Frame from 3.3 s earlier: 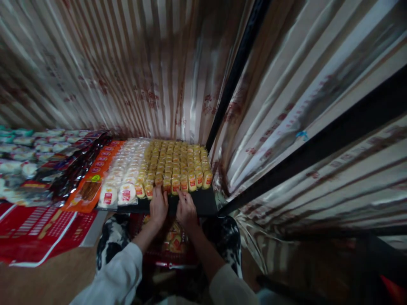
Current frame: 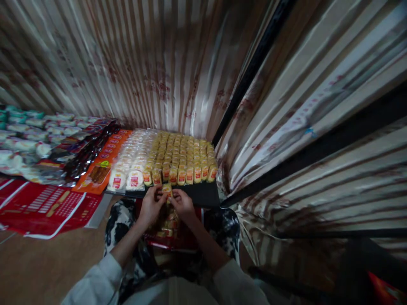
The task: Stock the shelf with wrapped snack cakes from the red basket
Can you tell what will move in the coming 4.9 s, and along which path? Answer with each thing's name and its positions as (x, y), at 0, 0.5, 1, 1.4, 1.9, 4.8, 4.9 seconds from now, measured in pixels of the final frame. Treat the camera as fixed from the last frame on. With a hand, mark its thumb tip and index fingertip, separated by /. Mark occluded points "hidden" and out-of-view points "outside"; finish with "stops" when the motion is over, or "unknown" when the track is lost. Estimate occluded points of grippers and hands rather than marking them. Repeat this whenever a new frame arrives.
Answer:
yellow wrapped snack cake: (167, 191) (163, 183) (166, 178) (165, 177) (167, 176) (156, 179) (156, 179)
left hand: (165, 194)/(162, 186) (160, 184)/(158, 178) (164, 179)/(162, 173) (164, 180)/(161, 173) (167, 180)/(166, 172) (168, 220)/(170, 219) (167, 219)/(171, 217)
right hand: (169, 198)/(169, 194) (172, 187)/(169, 179) (175, 187)/(171, 179) (175, 187)/(171, 180) (176, 188)/(174, 180) (170, 220)/(166, 217) (171, 224)/(166, 218)

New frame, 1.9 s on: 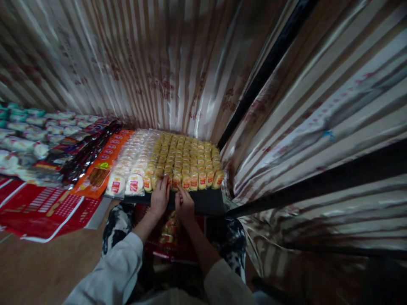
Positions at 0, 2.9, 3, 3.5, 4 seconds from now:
yellow wrapped snack cake: (169, 180) (157, 184) stops
yellow wrapped snack cake: hidden hidden hidden (177, 216) (185, 206)
left hand: (169, 185)/(168, 176) (169, 226)/(171, 225) (168, 225)/(172, 223) (178, 223)/(181, 216) (188, 215)/(189, 204)
right hand: (178, 194)/(176, 185) (171, 227)/(167, 223) (172, 231)/(166, 224) (179, 232)/(176, 225) (190, 220)/(188, 217)

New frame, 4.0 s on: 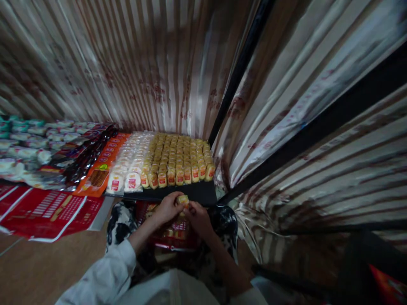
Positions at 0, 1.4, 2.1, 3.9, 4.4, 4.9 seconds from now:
yellow wrapped snack cake: (182, 201) (203, 174) stops
yellow wrapped snack cake: hidden hidden hidden (163, 232) (168, 227) (173, 216)
left hand: (182, 204)/(183, 196) (202, 174)/(202, 165) (201, 185)/(204, 179) (159, 231)/(159, 231) (157, 222)/(158, 225) (161, 223)/(164, 215)
right hand: (185, 209)/(183, 207) (202, 190)/(203, 178) (199, 189)/(201, 180) unknown

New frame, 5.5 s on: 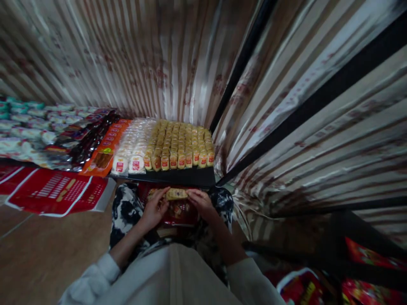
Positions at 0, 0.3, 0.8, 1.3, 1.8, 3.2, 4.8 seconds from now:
yellow wrapped snack cake: (177, 194) (179, 200) (183, 197) (191, 186) (197, 172) (198, 166) (196, 163)
left hand: (167, 202)/(170, 189) (169, 203)/(171, 194) (176, 198)/(175, 197) (188, 194)/(187, 192) (198, 181)/(198, 179) (198, 173)/(199, 167) (182, 207)/(182, 206)
right hand: (189, 193)/(186, 193) (191, 195)/(188, 196) (197, 195)/(194, 202) (197, 184)/(199, 177) (198, 173)/(200, 168) (201, 169)/(197, 166) unknown

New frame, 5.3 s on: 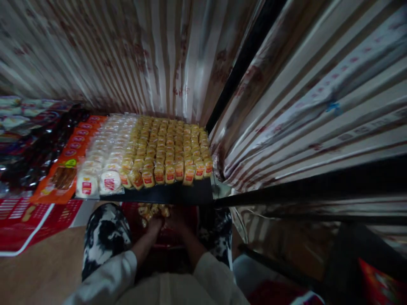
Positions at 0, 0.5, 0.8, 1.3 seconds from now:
yellow wrapped snack cake: hidden (164, 221) (172, 215) (196, 192)

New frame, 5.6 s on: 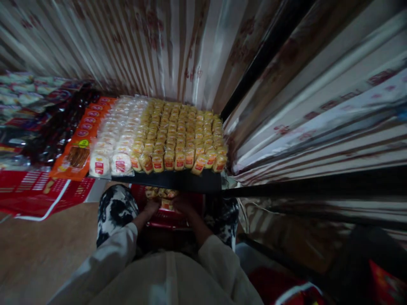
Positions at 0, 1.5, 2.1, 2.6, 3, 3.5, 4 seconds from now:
yellow wrapped snack cake: (167, 204) (205, 163) stops
left hand: (164, 200)/(163, 200) (212, 172)/(216, 163) (214, 166)/(216, 158) (214, 167)/(215, 160) (201, 186)/(206, 180) (196, 184)/(202, 175) (198, 180)/(206, 172)
right hand: (168, 199)/(169, 202) (205, 202)/(206, 188) (206, 187)/(212, 171) stops

